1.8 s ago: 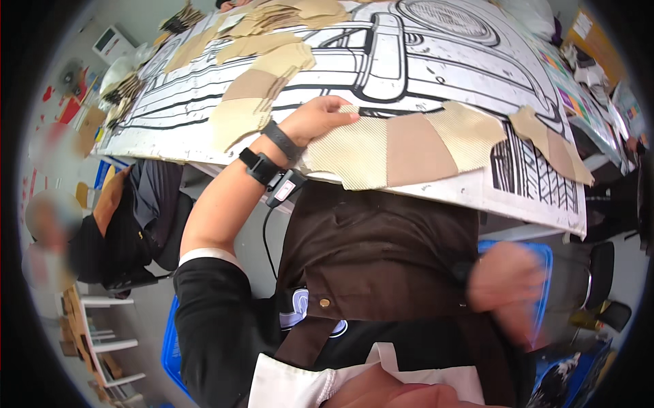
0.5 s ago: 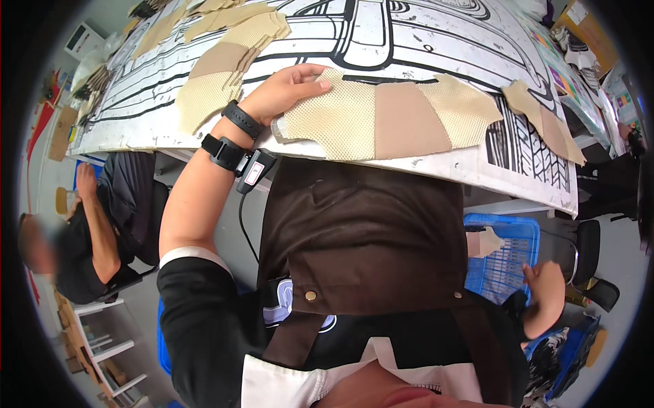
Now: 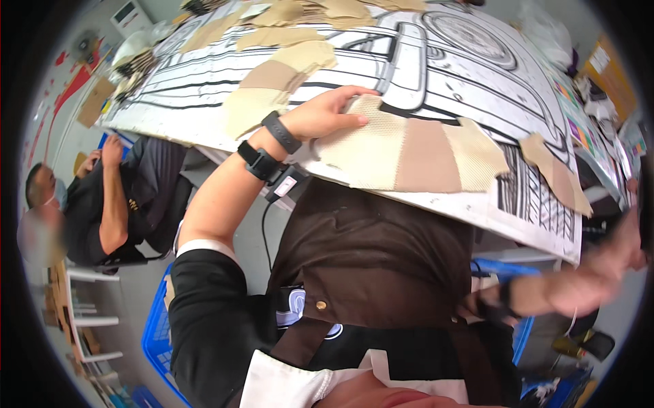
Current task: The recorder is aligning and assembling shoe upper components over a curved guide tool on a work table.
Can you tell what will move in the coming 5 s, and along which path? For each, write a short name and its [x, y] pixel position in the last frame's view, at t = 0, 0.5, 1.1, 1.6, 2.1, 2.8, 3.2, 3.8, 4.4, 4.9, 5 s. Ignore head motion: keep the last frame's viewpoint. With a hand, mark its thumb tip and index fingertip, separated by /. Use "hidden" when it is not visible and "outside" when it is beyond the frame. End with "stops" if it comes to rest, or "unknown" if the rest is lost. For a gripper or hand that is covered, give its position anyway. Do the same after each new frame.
beige mesh shoe upper with tan center panel: [425, 155] [421, 140] [514, 209] [409, 159] [420, 172] [424, 169] [399, 177] [402, 191] [401, 184] [404, 176] [399, 171]
white shoe lining with black padded collar: [419, 116] [438, 108] [522, 190] [416, 131] [424, 143] [413, 146] [408, 137] [472, 158] [471, 141] [492, 170] [484, 168]
left hand: [365, 122]/[376, 101] [370, 103]/[386, 78] [386, 160]/[412, 141] [322, 110]/[320, 96] [309, 146]/[299, 123] [302, 136]/[294, 119] [329, 112]/[328, 105] [430, 178]/[434, 147] [445, 154]/[441, 150] [425, 139]/[435, 131] [415, 130]/[430, 120]
right hand: [580, 300]/[566, 236] [593, 325]/[621, 290] [416, 160]/[424, 128] [501, 192]/[553, 148] [498, 197]/[511, 147] [489, 181]/[498, 151] [473, 181]/[486, 128] [468, 196]/[486, 164] [492, 166]/[486, 147] [482, 146]/[476, 144] [481, 148]/[476, 146]

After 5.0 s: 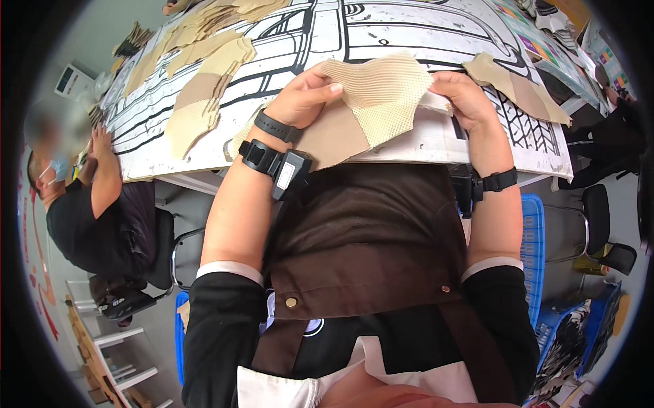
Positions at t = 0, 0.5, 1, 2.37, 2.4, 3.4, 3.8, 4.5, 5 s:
beige mesh shoe upper with tan center panel: [337, 133] [335, 122] [330, 111] [352, 140] [355, 142] [364, 137] [349, 138] [382, 110] [332, 106]
white shoe lining with black padded collar: [435, 104] [413, 98] [409, 95] hidden hidden hidden [431, 109] [429, 113] [402, 115]
white shoe lining with black padded collar: hidden hidden hidden outside outside [143, 123] [143, 123] [143, 123] hidden
left hand: [340, 87]/[355, 71] [311, 75]/[321, 70] [290, 75]/[300, 68] [364, 94]/[357, 94] [366, 92]/[359, 92] [368, 82]/[364, 81] [360, 78]/[355, 80] [378, 139]/[365, 113] [359, 133]/[353, 135]
right hand: [425, 84]/[420, 84] [421, 87]/[419, 92] [419, 87]/[421, 93] outside outside [229, 30]/[240, 17] [429, 89]/[423, 82] [405, 139]/[404, 132] [409, 154]/[403, 143]

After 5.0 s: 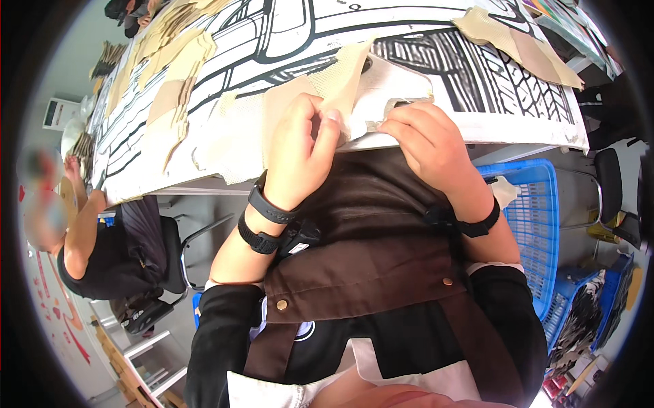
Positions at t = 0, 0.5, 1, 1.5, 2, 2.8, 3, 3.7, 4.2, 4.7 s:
beige mesh shoe upper with tan center panel: [296, 94] [276, 103] [276, 109] [308, 104] [314, 104] [317, 105] stops
white shoe lining with black padded collar: [380, 92] [357, 96] [344, 87] [391, 56] [409, 73] [289, 77] [285, 77] [293, 74] stops
left hand: [334, 120]/[327, 123] [262, 112]/[267, 107] [321, 110]/[327, 112] [343, 144]/[335, 128] [347, 146]/[378, 121] [372, 151]/[384, 128] [385, 154]/[391, 124] [390, 153]/[394, 124] [388, 153]/[392, 127] [411, 149]/[400, 96]
right hand: [397, 137]/[387, 126] [407, 137]/[398, 126] [340, 127]/[368, 122] [374, 95]/[391, 96] [412, 87]/[421, 94] [414, 113]/[427, 112] [417, 111]/[429, 104] [399, 58]/[398, 26] [390, 41]/[393, 37] [390, 49]/[392, 42]

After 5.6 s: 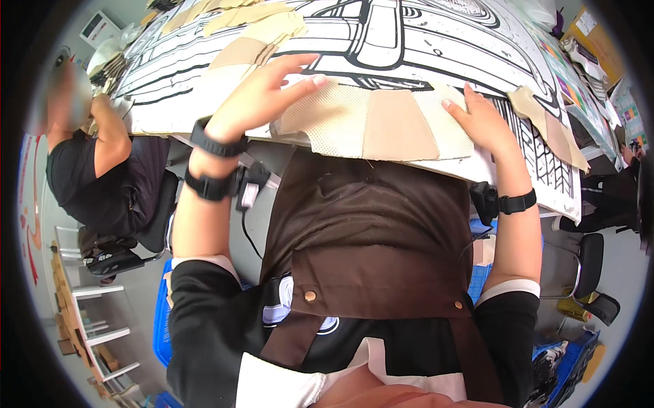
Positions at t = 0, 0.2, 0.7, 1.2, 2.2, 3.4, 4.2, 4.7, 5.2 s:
beige mesh shoe upper with tan center panel: [396, 124] [399, 127] [398, 124] [311, 162] [332, 131] [310, 156] [437, 169] [426, 179] [407, 133]
white shoe lining with black padded collar: [393, 86] [398, 88] [406, 87] [328, 140] [356, 107] [339, 140] [433, 150] [428, 140] [400, 92]
left hand: [321, 89]/[320, 65] [327, 94]/[327, 71] [308, 105]/[305, 76] [450, 177]/[470, 151] [461, 178]/[475, 181] [463, 184]/[477, 164] [353, 172]/[358, 131] [354, 136]/[361, 107] [357, 126]/[375, 104]
right hand: [451, 101]/[471, 81] [449, 100]/[454, 83] [484, 140]/[496, 108] [484, 172]/[495, 149] [496, 175]/[487, 153] [469, 187]/[481, 157] [511, 173]/[518, 160] [513, 163]/[518, 143] [434, 133]/[439, 99]

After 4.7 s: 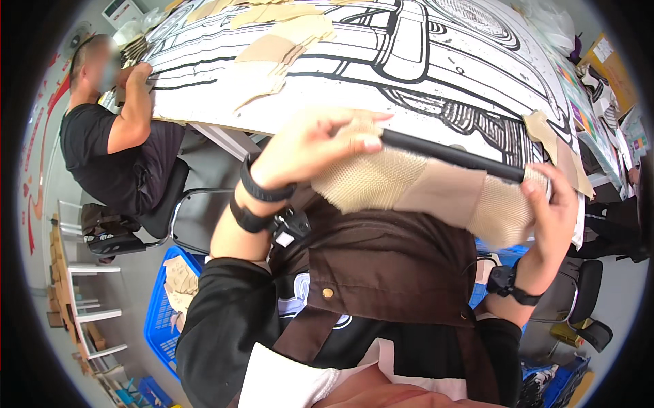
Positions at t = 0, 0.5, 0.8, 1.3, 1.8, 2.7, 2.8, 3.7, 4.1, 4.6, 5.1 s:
beige mesh shoe upper with tan center panel: [441, 192] [426, 147] [430, 147] [423, 145] [432, 146] [472, 189] [489, 194] [624, 192] [626, 157] [571, 154] [569, 155]
white shoe lining with black padded collar: [450, 155] [424, 106] [431, 108] [424, 104] [431, 107] [474, 170] [485, 172] [614, 134] [571, 99] [544, 144] [538, 140]
left hand: [378, 145]/[386, 118] [378, 136]/[397, 115] [371, 160]/[380, 139] [403, 129]/[397, 95] [372, 109]/[359, 74] [377, 170]/[362, 155] [388, 169]/[378, 156] [583, 87]/[577, 85] [460, 21]/[480, 44] [424, 59]/[433, 64] [424, 65]/[429, 67]
right hand: [523, 182]/[530, 164] [450, 148]/[457, 116] [456, 160]/[465, 134] [444, 128]/[451, 101] [480, 126]/[489, 105] [550, 216]/[564, 210] [552, 218]/[570, 208] [565, 190]/[575, 172] [603, 176]/[613, 152] [572, 171]/[574, 148] [564, 171]/[566, 150]

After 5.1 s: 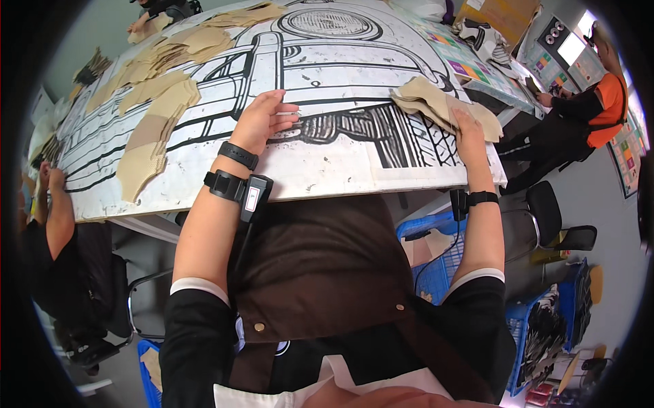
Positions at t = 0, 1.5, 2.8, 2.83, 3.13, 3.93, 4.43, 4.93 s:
beige mesh shoe upper with tan center panel: [452, 110] [452, 112] [432, 101] stops
white shoe lining with black padded collar: [421, 111] [393, 106] hidden hidden hidden hidden hidden hidden
white shoe lining with black padded collar: hidden hidden [374, 29] [372, 29] [377, 28] [261, 91] [293, 161] [279, 159]
left hand: [276, 95]/[285, 94] [271, 100]/[276, 93] [293, 109]/[293, 110] [294, 111]/[292, 108] [305, 123]/[294, 105] [237, 122]/[210, 106] [189, 173]/[180, 154] [138, 176]/[128, 161]
right hand: [459, 126]/[453, 107] [481, 123]/[494, 112] [401, 48]/[404, 46] [396, 47]/[399, 46] [390, 52]/[392, 55] [298, 132]/[292, 127] [404, 155]/[401, 146] [404, 151]/[395, 134]

